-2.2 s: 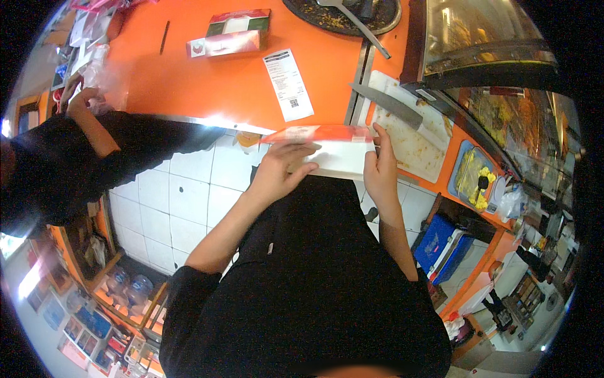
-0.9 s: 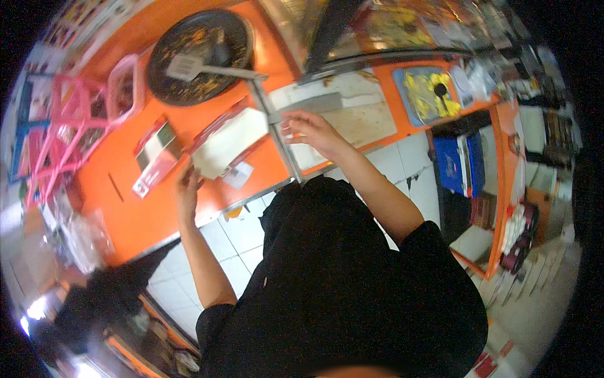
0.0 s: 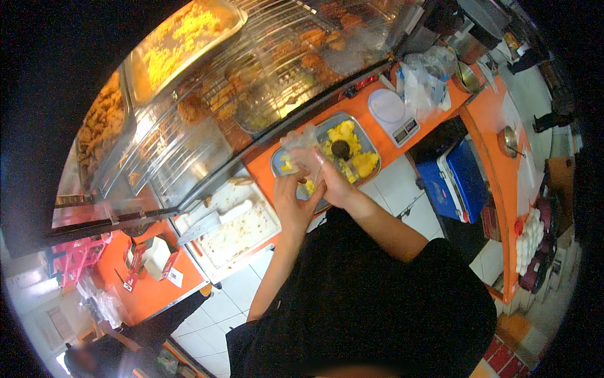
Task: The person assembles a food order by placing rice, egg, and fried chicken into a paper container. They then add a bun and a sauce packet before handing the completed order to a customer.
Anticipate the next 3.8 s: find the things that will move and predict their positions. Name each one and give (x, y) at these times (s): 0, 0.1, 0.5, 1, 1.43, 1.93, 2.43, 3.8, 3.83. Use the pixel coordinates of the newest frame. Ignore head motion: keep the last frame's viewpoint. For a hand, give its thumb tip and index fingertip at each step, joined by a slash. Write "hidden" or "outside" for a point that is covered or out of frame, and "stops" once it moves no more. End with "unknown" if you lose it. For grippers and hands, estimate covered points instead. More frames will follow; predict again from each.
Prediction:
sliding glass door of the food warmer: (179, 142) (179, 142) (179, 142) (169, 155) (164, 149) (185, 140) (185, 140) hidden hidden
piece of fried chicken: hidden hidden hidden hidden hidden hidden (161, 159) (89, 268) (89, 268)
gray slotted spatula: (131, 215) (131, 215) (131, 215) (131, 215) (131, 215) (131, 215) (131, 215) (120, 212) (118, 212)
left hand: (313, 186)/(306, 179) (325, 176)/(320, 170) (351, 177)/(350, 171) (154, 215)/(132, 230) (172, 217)/(139, 213) (198, 275)/(178, 264) (195, 285)/(177, 277) (146, 299)/(137, 296) (146, 299)/(137, 295)
right hand: (318, 147)/(300, 141) (328, 137)/(308, 131) (356, 103)/(314, 102) (323, 127)/(297, 126) (229, 217)/(227, 214) (177, 177)/(180, 148) (189, 140)/(191, 120) (132, 220)/(129, 213) (130, 221)/(126, 213)

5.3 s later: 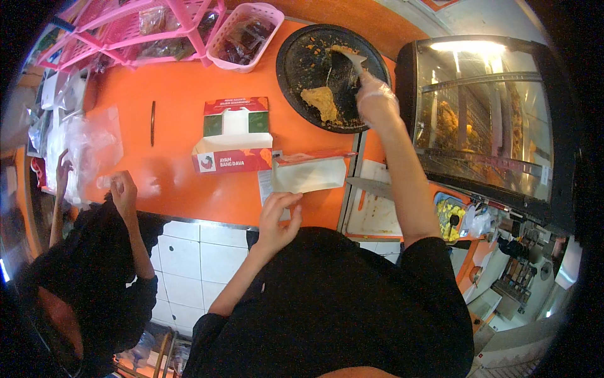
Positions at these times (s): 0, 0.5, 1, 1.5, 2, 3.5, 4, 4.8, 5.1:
gray slotted spatula: (356, 62) (360, 101) (343, 55) (357, 100) (370, 55) (361, 67) (361, 67) (363, 65) (356, 72)
black stone pestle: (340, 76) (340, 76) (340, 76) (340, 76) (340, 76) (314, 71) (356, 91) (371, 105) (371, 105)
left hand: (298, 207)/(297, 197) (300, 211)/(299, 200) (301, 209)/(301, 198) (304, 207)/(305, 196) (298, 207)/(298, 196) (284, 207)/(282, 196) (287, 212)/(286, 202) (282, 205)/(281, 195) (286, 199)/(286, 189)
right hand: (366, 92)/(364, 78) (385, 131)/(377, 115) (355, 80)/(354, 67) (370, 129)/(366, 114) (388, 75)/(386, 71) (311, 74)/(316, 57) (352, 92)/(362, 78) (360, 74)/(365, 67) (365, 63)/(366, 56)

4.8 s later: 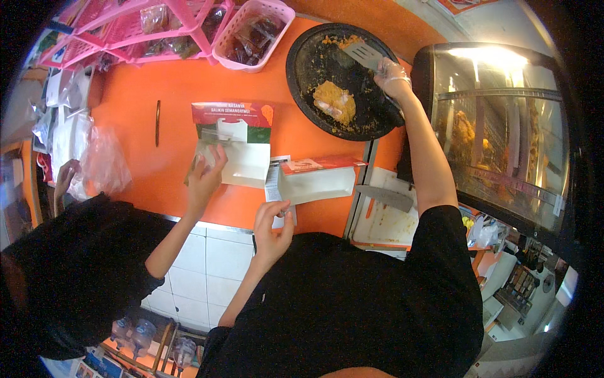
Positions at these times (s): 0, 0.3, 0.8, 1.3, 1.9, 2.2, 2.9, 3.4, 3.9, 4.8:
long red and white paper food box: (318, 180) (318, 180) (318, 180) (318, 180) (318, 180) (318, 180) (323, 181) (323, 181) (322, 179) (351, 187)
piece of fried chicken: (334, 101) (334, 101) (334, 101) (334, 101) (324, 99) (330, 94) (336, 181) (328, 171) stops
left hand: (289, 213)/(287, 203) (293, 206)/(293, 197) (289, 205)/(288, 195) (289, 208)/(287, 197) (322, 263)/(325, 263) (315, 251)/(319, 249) (294, 204)/(297, 166) (291, 203)/(293, 167) (292, 200)/(293, 165) (360, 238)/(363, 227)
right hand: (376, 76)/(382, 70) (382, 65)/(383, 58) (379, 62)/(369, 54) (378, 55)/(378, 50) (334, 116)/(316, 81) (335, 109)/(323, 82) (330, 195)/(328, 165) (369, 132)/(373, 130) (343, 108)/(352, 107) (426, 229)/(418, 226)

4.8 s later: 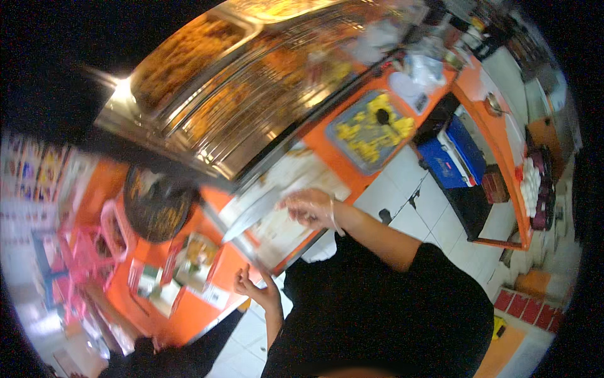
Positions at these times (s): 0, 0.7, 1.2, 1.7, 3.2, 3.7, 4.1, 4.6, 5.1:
paper-wrapped rice ball: hidden hidden hidden (441, 22) (485, 56) (484, 56) (475, 63) (448, 146) (328, 233)
paper-wrapped rice ball: hidden hidden hidden hidden (439, 17) (451, 5) (482, 36) (444, 205) (338, 293)
left hand: (263, 270)/(247, 265) (436, 117)/(438, 107) (464, 8)/(461, 2) (437, 23)/(438, 23) (445, 23)/(445, 23) (453, 10)/(449, 1) (488, 46)/(481, 32) (453, 206)/(427, 198) (336, 299)/(324, 293)
right hand: (288, 205)/(283, 210) (471, 123)/(463, 126) (473, 78)/(468, 78) (476, 57)/(472, 56) (489, 55)/(479, 54) (487, 55)/(477, 54) (480, 62)/(465, 60) (448, 133)/(432, 139) (328, 223)/(310, 227)

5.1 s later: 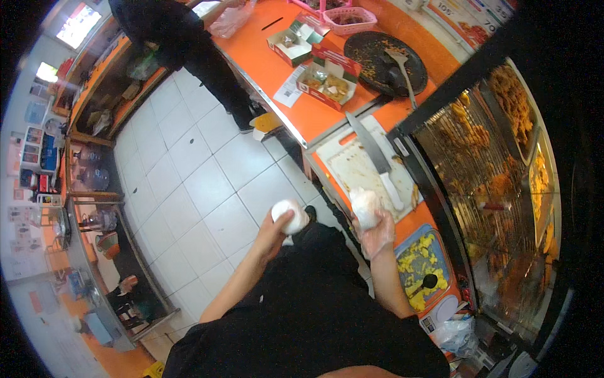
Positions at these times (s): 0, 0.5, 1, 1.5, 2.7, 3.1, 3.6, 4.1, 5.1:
paper-wrapped rice ball: (365, 208) (291, 36) (293, 59) (280, 53) stops
paper-wrapped rice ball: (289, 216) (249, 72) (259, 50) (253, 44) (293, 89) (309, 81) (324, 90) stops
small black scoop cup: (430, 281) (430, 281) (430, 281) (430, 281) (430, 281) (430, 281) (430, 281) (430, 281) (417, 263)
left hand: (289, 211)/(287, 204) (250, 60)/(249, 64) (265, 40)/(273, 45) (260, 39)/(267, 38) (304, 83)/(302, 81) (316, 76)/(311, 74) (324, 87)/(322, 75) (321, 84)/(320, 78) (399, 258)/(388, 265)
right hand: (377, 208)/(367, 195) (281, 37)/(297, 25) (289, 55)/(300, 52) (272, 45)/(282, 44) (326, 89)/(340, 88) (328, 94)/(349, 90) (334, 94)/(351, 90) (387, 154)/(397, 154) (415, 272)/(421, 256)

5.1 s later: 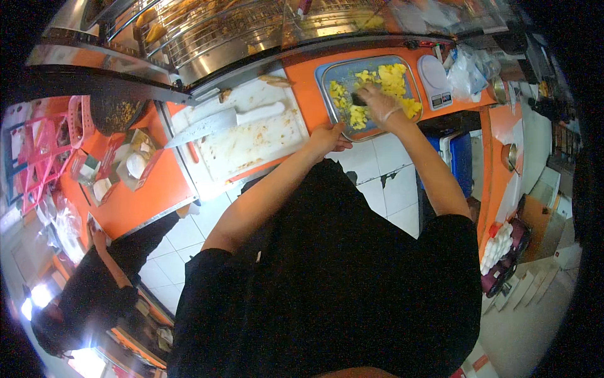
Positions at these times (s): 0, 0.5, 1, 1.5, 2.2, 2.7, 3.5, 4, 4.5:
small black scoop cup: (360, 97) (353, 119) (366, 92) (368, 108) (375, 104) (192, 152) (122, 175) (337, 92) (352, 79)
portion of scrambled egg: (358, 115) (351, 122) (362, 93) (366, 108) (371, 103) (188, 158) (127, 184) (133, 185) (133, 185)
left hand: (342, 120)/(345, 132) (342, 120)/(346, 132) (343, 120)/(344, 128) (340, 120)/(344, 126) (328, 121)/(335, 133) (139, 192)/(139, 189) (130, 186)/(131, 182) (170, 162)/(168, 160) (348, 125)/(344, 135)
right hand: (369, 103)/(354, 87) (359, 121)/(353, 105) (368, 103)/(364, 83) (366, 114)/(371, 92) (367, 115)/(360, 100) (180, 155)/(177, 147) (130, 177)/(112, 170) (324, 98)/(339, 78) (359, 90)/(352, 70)

